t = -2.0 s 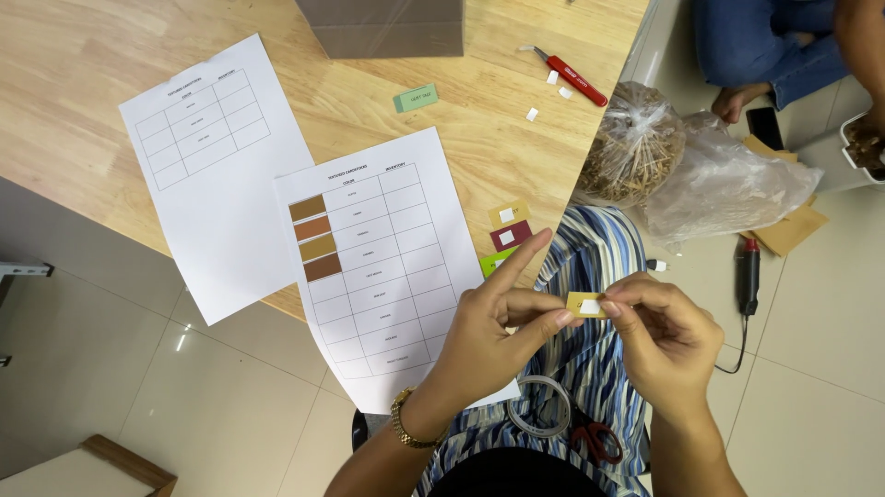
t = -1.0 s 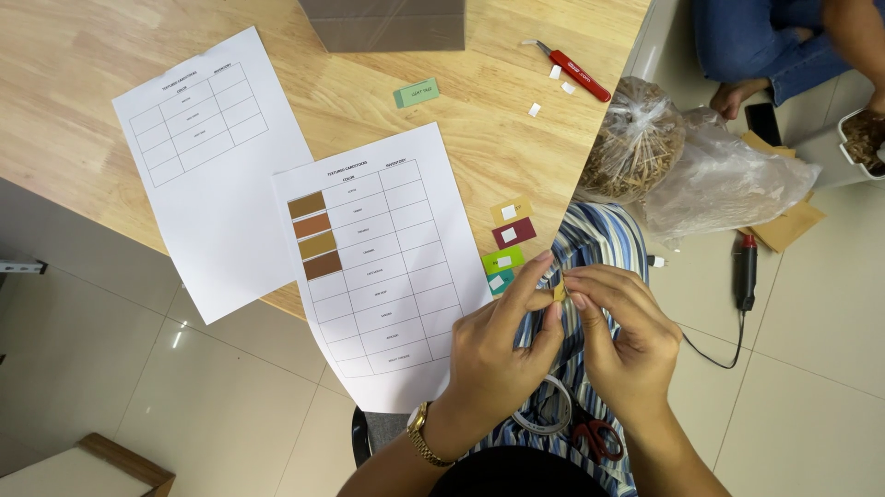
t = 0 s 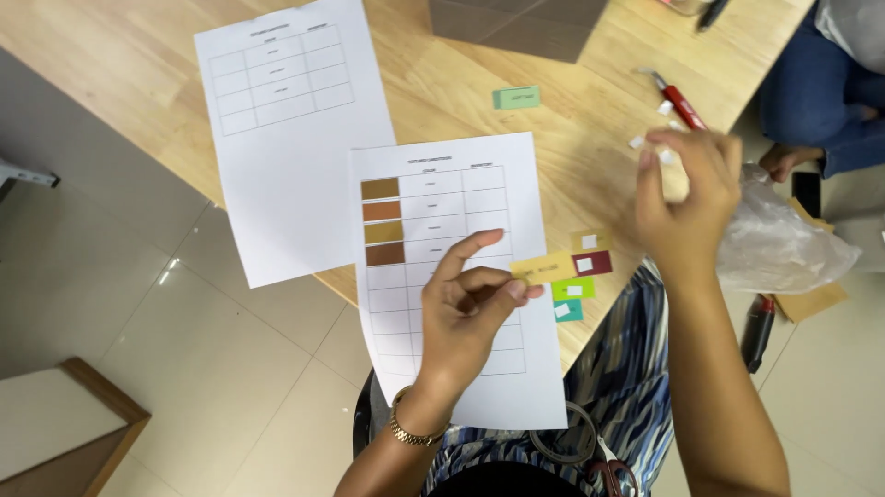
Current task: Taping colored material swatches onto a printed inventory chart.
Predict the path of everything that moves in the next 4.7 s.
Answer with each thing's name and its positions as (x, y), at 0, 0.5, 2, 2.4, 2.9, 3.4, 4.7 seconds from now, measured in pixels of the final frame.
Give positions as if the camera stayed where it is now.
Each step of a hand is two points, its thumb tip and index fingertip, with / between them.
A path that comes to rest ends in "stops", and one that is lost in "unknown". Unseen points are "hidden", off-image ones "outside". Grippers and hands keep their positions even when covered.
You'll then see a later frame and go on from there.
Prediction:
tan cardstock swatch: (542, 268) (550, 290) (374, 272) (371, 271) (374, 269) (392, 270) (392, 270)
golden yellow cardstock swatch: (589, 240) (589, 240) (589, 240) (589, 240) (589, 240) (589, 240) (628, 368)
left hand: (522, 284)/(501, 236) (525, 301)/(514, 244) (370, 288)/(356, 274) (369, 286)/(356, 272) (367, 288)/(367, 275) (361, 287)/(367, 279) (663, 375)/(662, 295)
right hand: (655, 147)/(646, 147) (543, 308)/(564, 292) (376, 275)/(365, 272) (373, 272)/(364, 270) (374, 280)/(370, 272) (437, 277)/(420, 262) (658, 373)/(689, 377)

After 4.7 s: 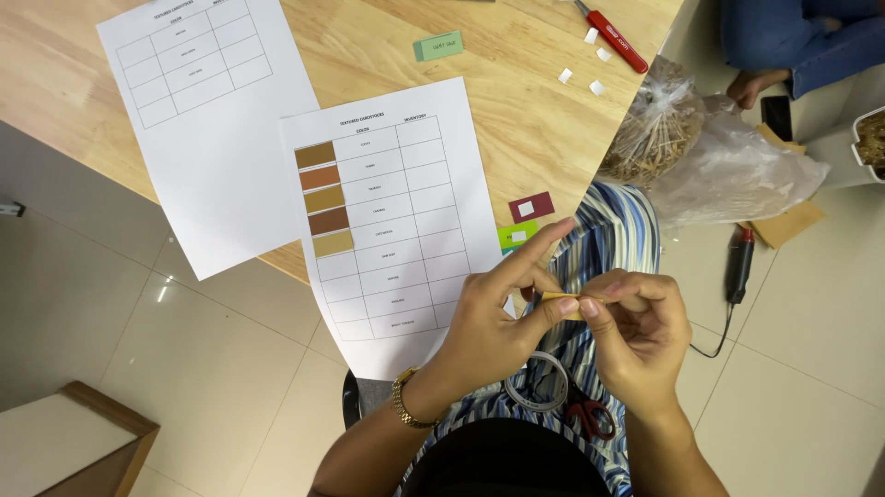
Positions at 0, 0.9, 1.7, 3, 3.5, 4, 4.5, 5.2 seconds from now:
golden yellow cardstock swatch: (563, 304) (576, 276) (564, 274) (557, 276) (568, 286) (571, 302) (595, 303) (625, 311)
left hand: (579, 301)/(570, 221) (564, 295)/(523, 214) (562, 287)/(560, 243) (549, 284)/(560, 236) (548, 291)/(539, 228) (569, 310)/(532, 205) (581, 316)/(538, 201) (633, 330)/(572, 208)
right hand: (585, 303)/(611, 301) (573, 284)/(584, 276) (584, 279)/(574, 275) (577, 277)/(567, 276) (573, 286)/(579, 257) (582, 299)/(575, 302) (616, 301)/(605, 300) (640, 322)/(653, 306)

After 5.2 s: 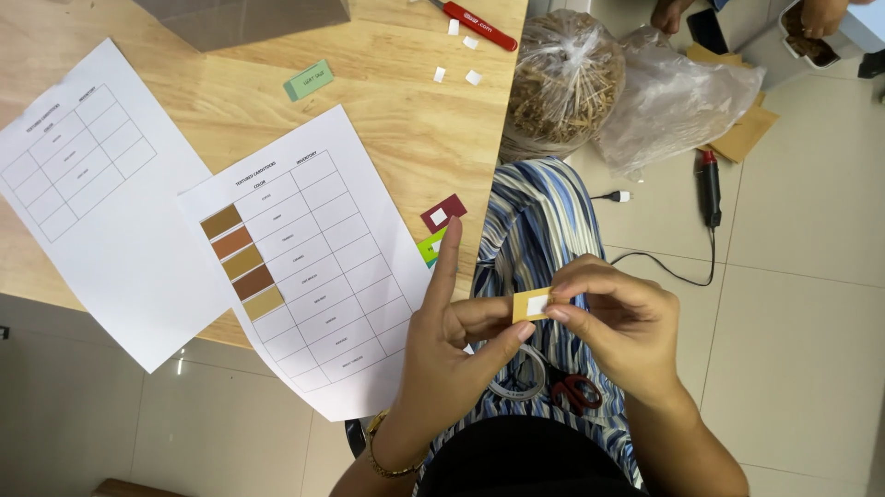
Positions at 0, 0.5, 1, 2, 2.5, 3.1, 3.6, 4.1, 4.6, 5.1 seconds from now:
golden yellow cardstock swatch: (534, 305) (526, 297) (515, 288) (505, 287) (498, 286) (492, 285) (342, 301) (370, 301) (299, 287) (247, 323)
left hand: (531, 329)/(448, 221) (527, 324)/(465, 251) (514, 311)/(459, 248) (501, 308)/(460, 256) (498, 305)/(452, 256) (491, 304)/(445, 256) (324, 321)/(269, 276) (347, 317)/(357, 282) (247, 361)/(236, 348) (274, 341)/(246, 331)
right hand: (546, 315)/(553, 296) (529, 301)/(536, 294) (532, 288)/(521, 286) (511, 290)/(511, 290) (517, 281)/(506, 284) (501, 286)/(505, 292) (461, 86)/(456, 85) (357, 324)/(374, 304) (312, 304)/(305, 293) (261, 321)/(251, 327)

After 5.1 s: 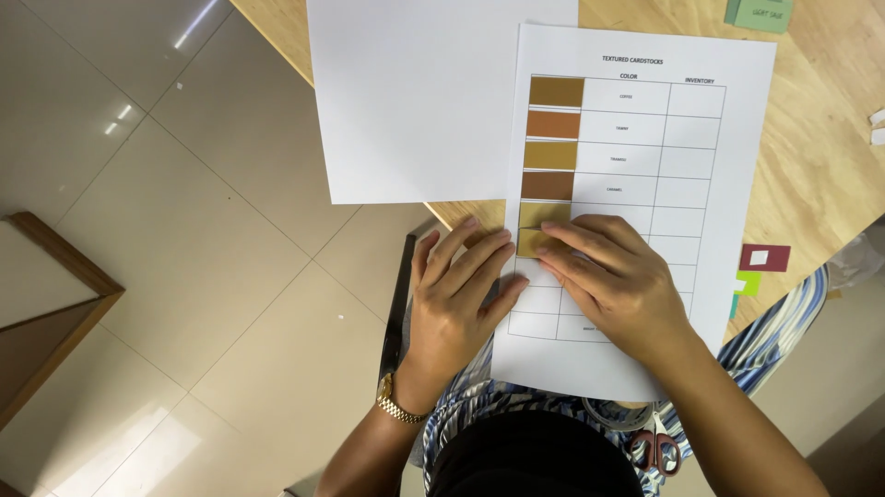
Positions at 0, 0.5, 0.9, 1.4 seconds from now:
golden yellow cardstock swatch: (532, 243) (527, 242) (771, 229) (553, 238)
right hand: (551, 251)/(540, 252) (549, 254)/(533, 250) (792, 249)/(742, 218) (562, 256)/(561, 244)

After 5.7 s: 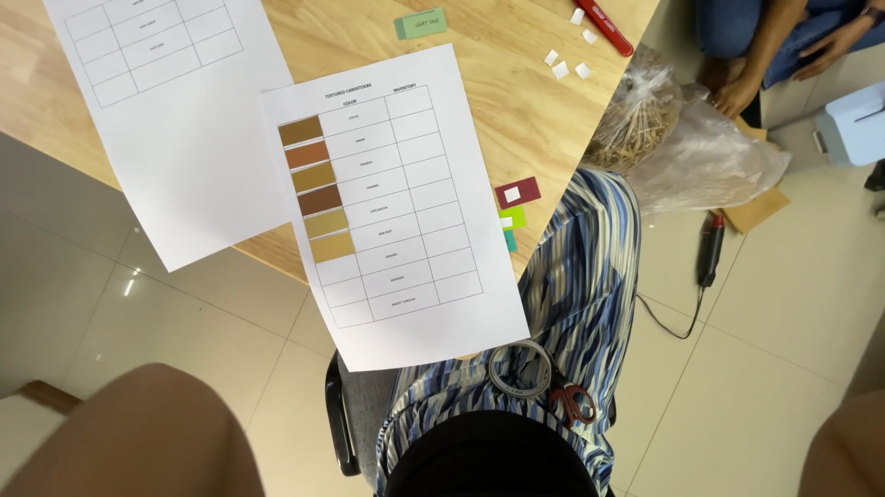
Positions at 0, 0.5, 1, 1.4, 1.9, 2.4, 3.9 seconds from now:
maroon cardstock swatch: (517, 192) (517, 192) (517, 192) (517, 192) (571, 169) (626, 186) (567, 238)

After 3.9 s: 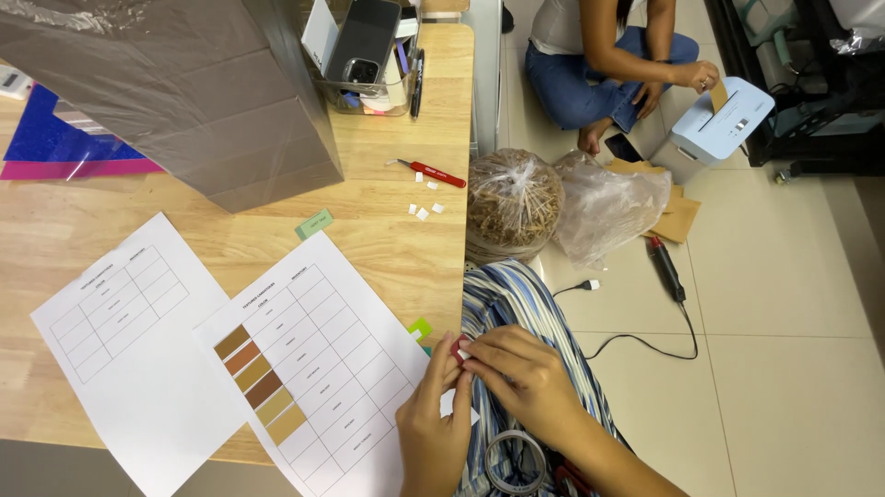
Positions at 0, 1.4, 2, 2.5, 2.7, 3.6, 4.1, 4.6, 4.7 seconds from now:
maroon cardstock swatch: (460, 352) (459, 362) (448, 368) (441, 364) (434, 365) (384, 362) (414, 365) stops
left hand: (466, 374)/(452, 338) (460, 373)/(454, 338) (453, 373)/(441, 338) (447, 375)/(434, 337) (436, 375)/(421, 339) (376, 374)/(377, 360) (408, 374)/(403, 371) (411, 383)/(392, 382) (411, 383)/(393, 383)
right hand: (465, 365)/(463, 345) (466, 364)/(459, 354) (457, 368)/(449, 353) (448, 368)/(446, 353) (439, 367)/(442, 354) (412, 224)/(410, 223) (425, 317)/(441, 332) (427, 369)/(398, 365) (430, 364)/(400, 357)

